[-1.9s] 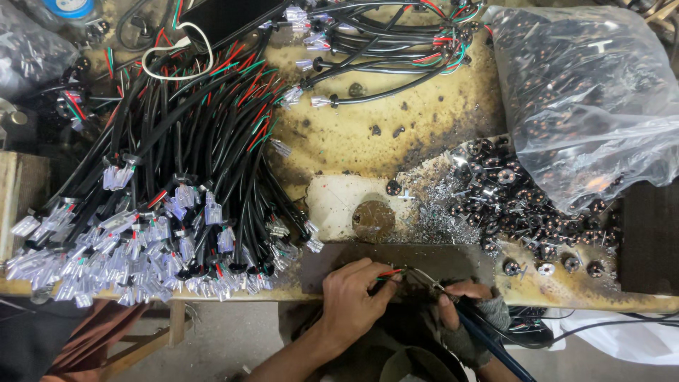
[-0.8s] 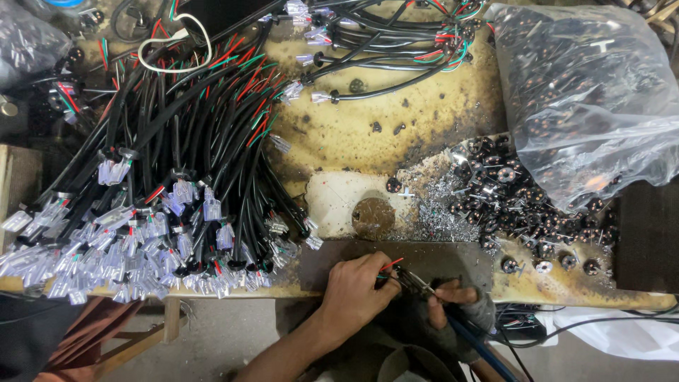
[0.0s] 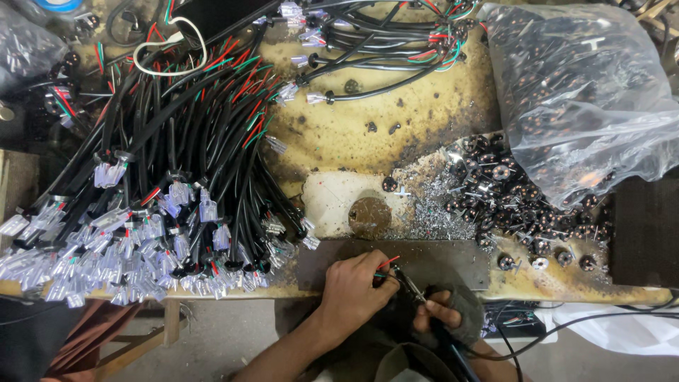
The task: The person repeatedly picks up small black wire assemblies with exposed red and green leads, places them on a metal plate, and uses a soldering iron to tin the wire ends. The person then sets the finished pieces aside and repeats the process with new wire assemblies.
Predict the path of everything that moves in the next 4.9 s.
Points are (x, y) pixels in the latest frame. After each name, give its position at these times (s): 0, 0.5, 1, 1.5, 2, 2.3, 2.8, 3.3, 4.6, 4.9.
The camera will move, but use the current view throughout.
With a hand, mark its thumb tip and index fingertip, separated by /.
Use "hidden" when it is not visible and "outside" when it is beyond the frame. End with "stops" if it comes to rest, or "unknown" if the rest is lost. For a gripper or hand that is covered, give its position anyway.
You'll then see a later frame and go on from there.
blue-handled soldering iron: (443, 334) (443, 301) (449, 295) (442, 297) (436, 310) (428, 310) (434, 307) (448, 333) (449, 334) (444, 337)
black wire assembly with red and green leads: (375, 277) (373, 276) (370, 285) (353, 271) (358, 282) (367, 297) (366, 289) (371, 285) stops
left hand: (394, 277)/(382, 269) (392, 278)/(383, 264) (390, 273)/(387, 265) (363, 255)/(363, 256) (378, 265)/(368, 274) (389, 278)/(387, 281) (383, 275)/(374, 276) stops
right hand: (427, 305)/(437, 298) (397, 274)/(401, 267) (400, 267)/(407, 263) (392, 276)/(396, 273) (396, 282)/(426, 276) (408, 276)/(414, 275) (393, 281)/(416, 269) (416, 296)/(409, 306) (423, 303)/(431, 301) (421, 306)/(427, 306)

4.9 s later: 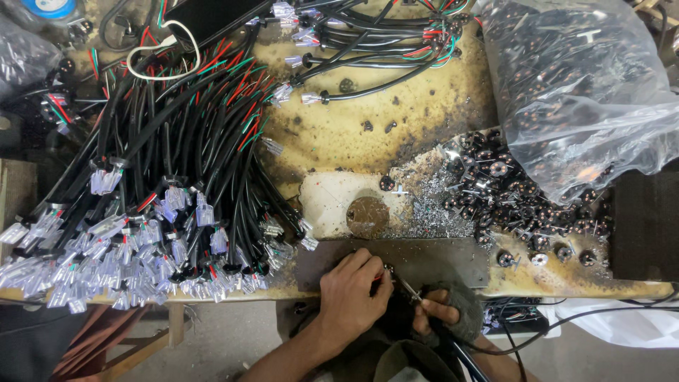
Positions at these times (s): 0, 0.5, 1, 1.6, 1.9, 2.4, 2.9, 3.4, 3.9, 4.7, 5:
blue-handled soldering iron: (446, 334) (477, 261) hidden hidden hidden hidden hidden hidden hidden outside (451, 297)
right hand: (422, 303)/(428, 303) (457, 226)/(441, 225) outside outside outside outside outside outside outside outside (445, 262)/(445, 263)

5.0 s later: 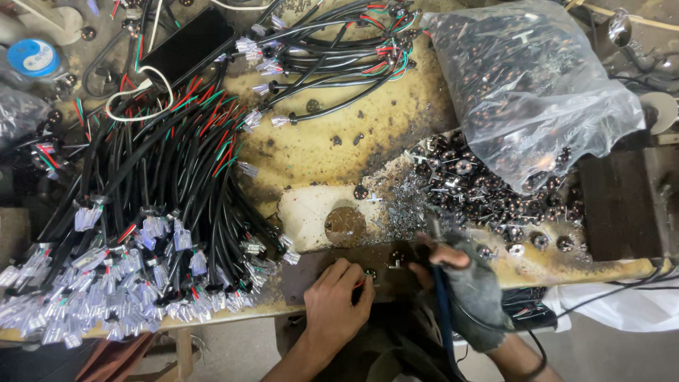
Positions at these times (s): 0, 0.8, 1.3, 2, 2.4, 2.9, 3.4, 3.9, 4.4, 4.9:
blue-handled soldering iron: (442, 297) (431, 295) (444, 332) (458, 297) (436, 299) (435, 302) (427, 299) (438, 292) (438, 296) (464, 288)
black wire assembly with red and green leads: (356, 293) (363, 293) (364, 292) (364, 292) (365, 292) (365, 293) (353, 294) (335, 79) (326, 83) (326, 83)
black wire assembly with red and green leads: hidden hidden hidden hidden hidden hidden hidden hidden (238, 202) (388, 283)
small round black contact disc: (397, 258) (397, 258) (397, 258) (397, 258) (403, 269) (399, 269) (390, 267) (378, 268) stops
left hand: (369, 279)/(359, 283) (373, 281)/(363, 282) (374, 280)/(364, 283) (374, 279)/(363, 281) (374, 279)/(365, 279) (375, 280)/(366, 281) (367, 285)/(341, 267) (265, 205)/(262, 167) (258, 203)/(253, 204) (377, 301)/(367, 292)
right hand: (433, 263)/(433, 264) (406, 277)/(424, 260) (412, 303)/(413, 302) (413, 277)/(418, 264) (400, 276)/(423, 261) (395, 275)/(419, 265) (386, 274)/(409, 257) (395, 271)/(404, 274) (398, 267)/(422, 255) (419, 258)/(446, 244)

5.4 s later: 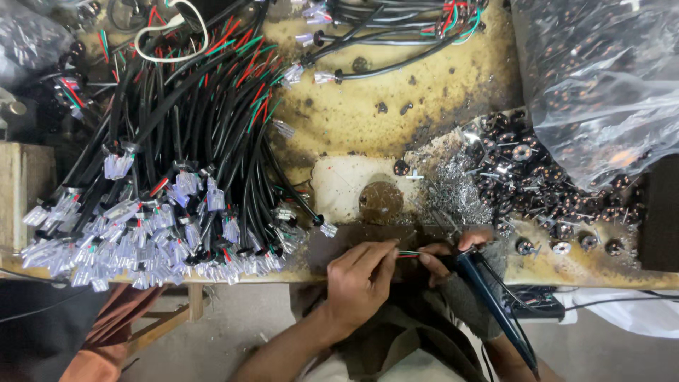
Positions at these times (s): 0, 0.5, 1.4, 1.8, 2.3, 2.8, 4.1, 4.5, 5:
blue-handled soldering iron: (480, 284) (459, 318) (449, 292) (470, 300) (463, 322) (466, 324) (460, 278) (458, 285) (455, 291)
black wire assembly with red and green leads: (379, 263) (389, 273) (359, 253) (379, 268) (389, 266) (391, 265) (388, 263) (387, 262) (385, 272)
left hand: (394, 251)/(392, 243) (408, 264)/(411, 285) (379, 248)/(367, 250) (402, 260)/(396, 254) (406, 259)/(396, 261) (406, 257)/(393, 261) (410, 261)/(388, 260) (404, 259)/(393, 251) (397, 264)/(395, 260)
right hand: (424, 258)/(436, 248) (417, 297)/(431, 278) (423, 268)/(437, 252) (440, 274)/(458, 258) (445, 291)/(449, 286) (445, 289)/(452, 286) (402, 254)/(416, 243) (423, 252)/(440, 240) (417, 246)/(417, 244)

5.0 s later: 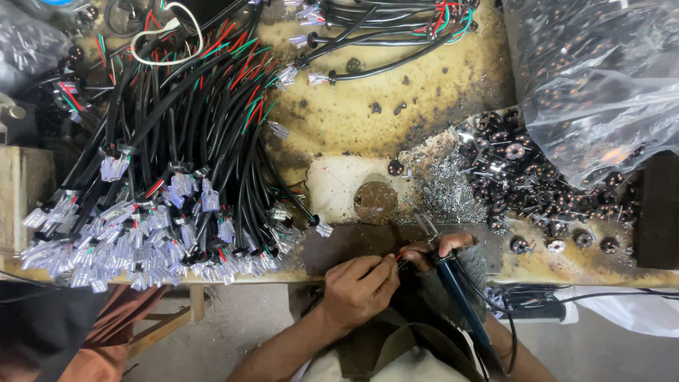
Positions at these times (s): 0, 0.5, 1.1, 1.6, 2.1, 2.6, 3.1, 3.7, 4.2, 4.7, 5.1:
blue-handled soldering iron: (453, 290) (463, 288) (436, 296) (444, 294) (450, 336) (459, 324) (461, 329) (462, 325) (499, 219) (470, 215) (463, 203)
black wire assembly with red and green leads: (382, 272) (356, 244) (381, 271) stops
small round black contact disc: hidden (374, 241) (383, 251) (391, 260) (395, 260) stops
left hand: (394, 263)/(391, 259) (366, 229)/(357, 236) (393, 262)/(389, 260) (389, 262)/(382, 259) (396, 260)/(381, 264) stops
right hand: (414, 246)/(414, 243) (412, 257)/(413, 258) (413, 272)/(425, 262) (404, 273)/(428, 258) (430, 287)/(428, 307) (432, 289)/(432, 287) (433, 297)/(436, 310) (434, 298)/(441, 291) (479, 176)/(484, 168) (462, 181)/(458, 166) (447, 170)/(453, 155)

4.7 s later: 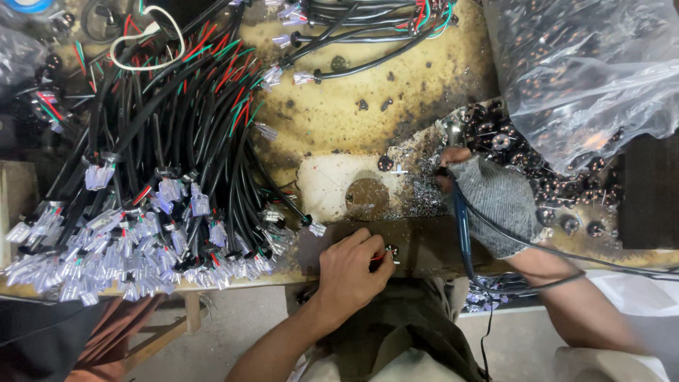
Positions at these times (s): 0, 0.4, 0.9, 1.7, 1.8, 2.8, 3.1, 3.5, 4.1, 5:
blue-handled soldering iron: (460, 207) (454, 195) (455, 187) (472, 278) (456, 274) (467, 271) (465, 274) (468, 274) (459, 278) (462, 276)
black wire assembly with red and green leads: (376, 262) (376, 263) (377, 261) (376, 260) (374, 261) (327, 99) (355, 74) stops
black wire assembly with red and green leads: hidden hidden hidden hidden hidden hidden (257, 164) (223, 187) (377, 271) (364, 270)
small round black contact disc: hidden hidden (433, 175) (411, 233) stops
left hand: (389, 255)/(375, 258) (390, 254)/(376, 257) (390, 253)/(378, 256) (388, 253)/(374, 250) (387, 254)/(372, 242) (401, 171)/(386, 107) (276, 186)/(279, 190) (233, 183)/(227, 186) (398, 267)/(394, 273) (389, 258)/(384, 252)
right hand: (451, 173)/(447, 159) (436, 164)/(441, 148) (439, 158)/(440, 139) (434, 247)/(460, 236) (422, 246)/(449, 230) (434, 241)/(454, 225) (431, 245)/(440, 230) (432, 247)/(440, 233) (415, 246)/(434, 237) (411, 253)/(431, 241)

